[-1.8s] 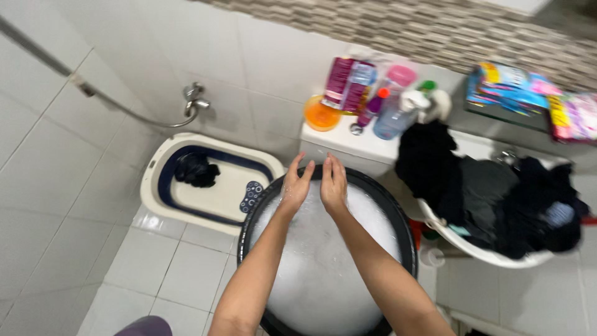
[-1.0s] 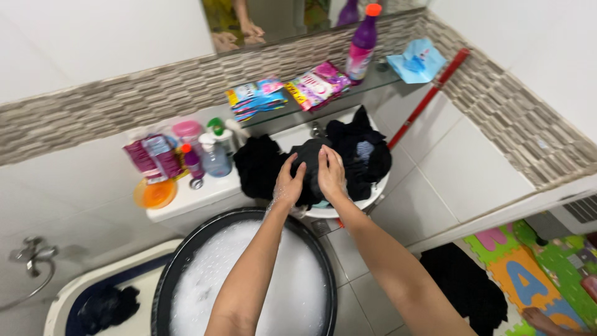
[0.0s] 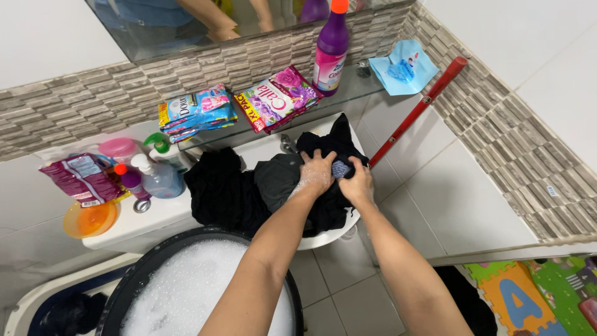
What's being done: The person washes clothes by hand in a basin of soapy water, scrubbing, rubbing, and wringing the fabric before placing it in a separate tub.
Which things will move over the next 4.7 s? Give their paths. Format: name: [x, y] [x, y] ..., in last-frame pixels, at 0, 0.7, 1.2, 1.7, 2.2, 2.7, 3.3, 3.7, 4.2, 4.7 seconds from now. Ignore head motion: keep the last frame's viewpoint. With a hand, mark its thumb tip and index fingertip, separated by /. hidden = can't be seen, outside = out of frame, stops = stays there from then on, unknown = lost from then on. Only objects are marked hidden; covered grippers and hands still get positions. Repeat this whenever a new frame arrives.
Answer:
bundle of black and blue-striped clothes: [334, 168] [330, 164] [332, 159] [332, 144] [344, 131] [326, 138] [189, 243] [193, 289] [199, 310] [213, 309]
left hand: [330, 179]/[335, 155] [321, 168]/[321, 148] [319, 173]/[300, 137] [316, 159]/[293, 136] [313, 148]/[295, 116] [295, 160]/[276, 127] [169, 272]/[145, 249] [176, 312]/[163, 294] [183, 322]/[168, 307] [209, 312]/[193, 306]
right hand: [340, 177]/[351, 158] [329, 173]/[339, 149] [337, 148]/[347, 135] [345, 134]/[361, 115] [362, 127]/[370, 104] [344, 135]/[352, 108] [192, 245]/[188, 214] [203, 288]/[201, 270] [215, 294]/[218, 278] [213, 314]/[215, 288]

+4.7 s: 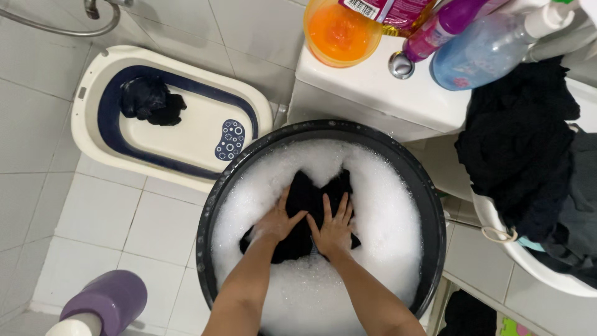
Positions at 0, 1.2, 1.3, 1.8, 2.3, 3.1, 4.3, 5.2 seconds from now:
bundle of black and blue-striped clothes: [308, 213] [318, 235] [315, 229] [332, 236] [318, 228] [319, 269] [321, 220] [326, 217]
left hand: [304, 214]/[283, 188] [301, 239]/[285, 218] [304, 245]/[284, 219] [267, 248]/[248, 235] [312, 233]/[290, 227] [312, 260]/[310, 236] [289, 250]/[292, 221] [314, 216]/[315, 204]
right hand: [308, 219]/[327, 195] [337, 255]/[364, 233] [316, 241]/[346, 218] [389, 243]/[415, 235] [317, 230]/[337, 218] [337, 278]/[328, 264] [379, 251]/[366, 248] [307, 261]/[320, 254]

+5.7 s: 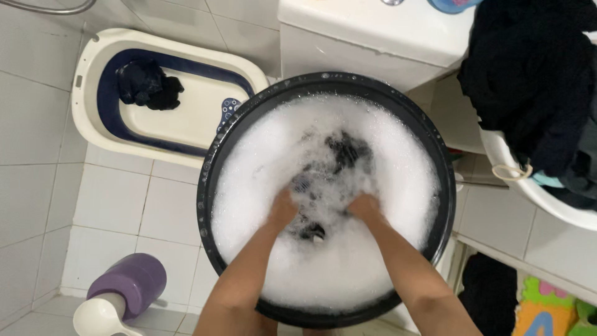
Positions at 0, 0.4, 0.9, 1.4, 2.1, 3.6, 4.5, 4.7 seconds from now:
bundle of black and blue-striped clothes: [325, 182] [337, 182] [357, 185] [327, 189] [320, 193] [322, 195] [316, 210] [317, 202]
left hand: [296, 201]/[296, 188] [314, 190]/[315, 166] [354, 181]/[345, 176] [304, 180]/[317, 172] [325, 187]/[337, 187] [306, 196]/[305, 169] [286, 212]/[269, 191] [304, 189]/[284, 185]
right hand: [339, 200]/[349, 192] [367, 187]/[378, 176] [392, 172]/[392, 155] [293, 220]/[299, 202] [324, 207]/[329, 193] [355, 189]/[347, 208] [341, 229]/[343, 222] [335, 199]/[346, 184]

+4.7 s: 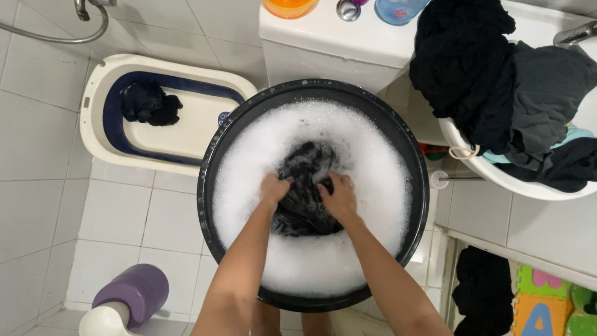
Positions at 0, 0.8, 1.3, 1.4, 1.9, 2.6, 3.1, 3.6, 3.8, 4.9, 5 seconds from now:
bundle of black and blue-striped clothes: [306, 191] [309, 176] [304, 181] [306, 177] [312, 177] [333, 164] [307, 172] [303, 179] [299, 176] [301, 188] [297, 187]
left hand: [293, 180]/[276, 178] [296, 158]/[303, 150] [317, 203]/[310, 174] [325, 185]/[315, 160] [327, 166]/[298, 166] [278, 132]/[286, 126] [255, 206]/[246, 195] [288, 157]/[273, 135] [289, 164]/[278, 149] [279, 209]/[260, 202] [281, 205]/[264, 194]
right hand: [321, 186]/[331, 173] [356, 159]/[354, 156] [327, 161]/[323, 151] [326, 162]/[322, 154] [321, 173]/[308, 178] [405, 145]/[391, 135] [403, 168]/[387, 172] [307, 162]/[315, 137] [305, 169]/[314, 143] [331, 198]/[336, 187] [332, 192]/[331, 179]

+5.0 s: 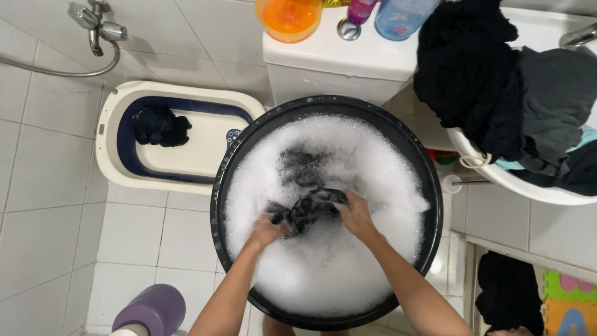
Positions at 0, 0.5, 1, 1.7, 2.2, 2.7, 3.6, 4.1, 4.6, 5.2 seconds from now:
bundle of black and blue-striped clothes: [308, 205] [311, 192] [318, 196] [310, 188] [320, 191] [303, 190] [322, 198] [320, 188] [335, 245] [315, 169]
left hand: [293, 223]/[275, 213] [278, 160]/[295, 155] [324, 203]/[298, 200] [288, 180]/[305, 180] [315, 175]/[312, 175] [267, 175]/[274, 170] [298, 180]/[311, 171] [313, 180]/[305, 190] [276, 276]/[283, 269] [293, 144]/[283, 125]
right hand: [342, 209]/[341, 196] [297, 202]/[296, 195] [339, 139]/[344, 151] [276, 196]/[287, 202] [329, 210]/[335, 193] [346, 165]/[353, 161] [288, 185]/[302, 198] [344, 139]/[352, 150] [431, 200]/[452, 224] [333, 134]/[341, 118]

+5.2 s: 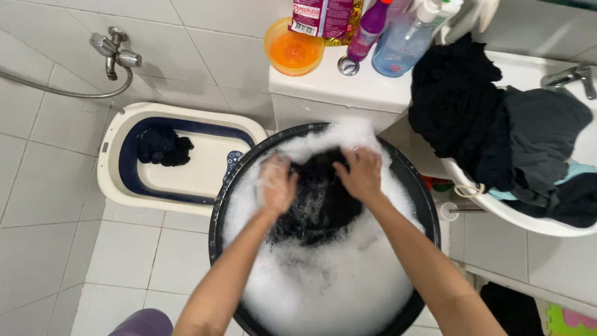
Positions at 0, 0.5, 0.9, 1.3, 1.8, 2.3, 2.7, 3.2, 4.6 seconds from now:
bundle of black and blue-striped clothes: [315, 201] [315, 226] [314, 233] [305, 221] [306, 241] [308, 235] [301, 206] [314, 212] [318, 218]
left hand: [295, 175]/[286, 157] [317, 189]/[314, 170] [313, 191]/[307, 169] [298, 213]/[273, 200] [296, 219]/[279, 215] [309, 240]/[298, 236] [277, 179]/[288, 184] [269, 219]/[273, 216] [307, 209]/[292, 199]
right hand: [335, 167]/[343, 151] [315, 191]/[322, 177] [320, 187]/[325, 183] [321, 214]/[327, 204] [314, 227]/[322, 219] [315, 251]/[319, 230] [333, 225]/[339, 213] [403, 233]/[402, 228] [323, 218]/[326, 210]

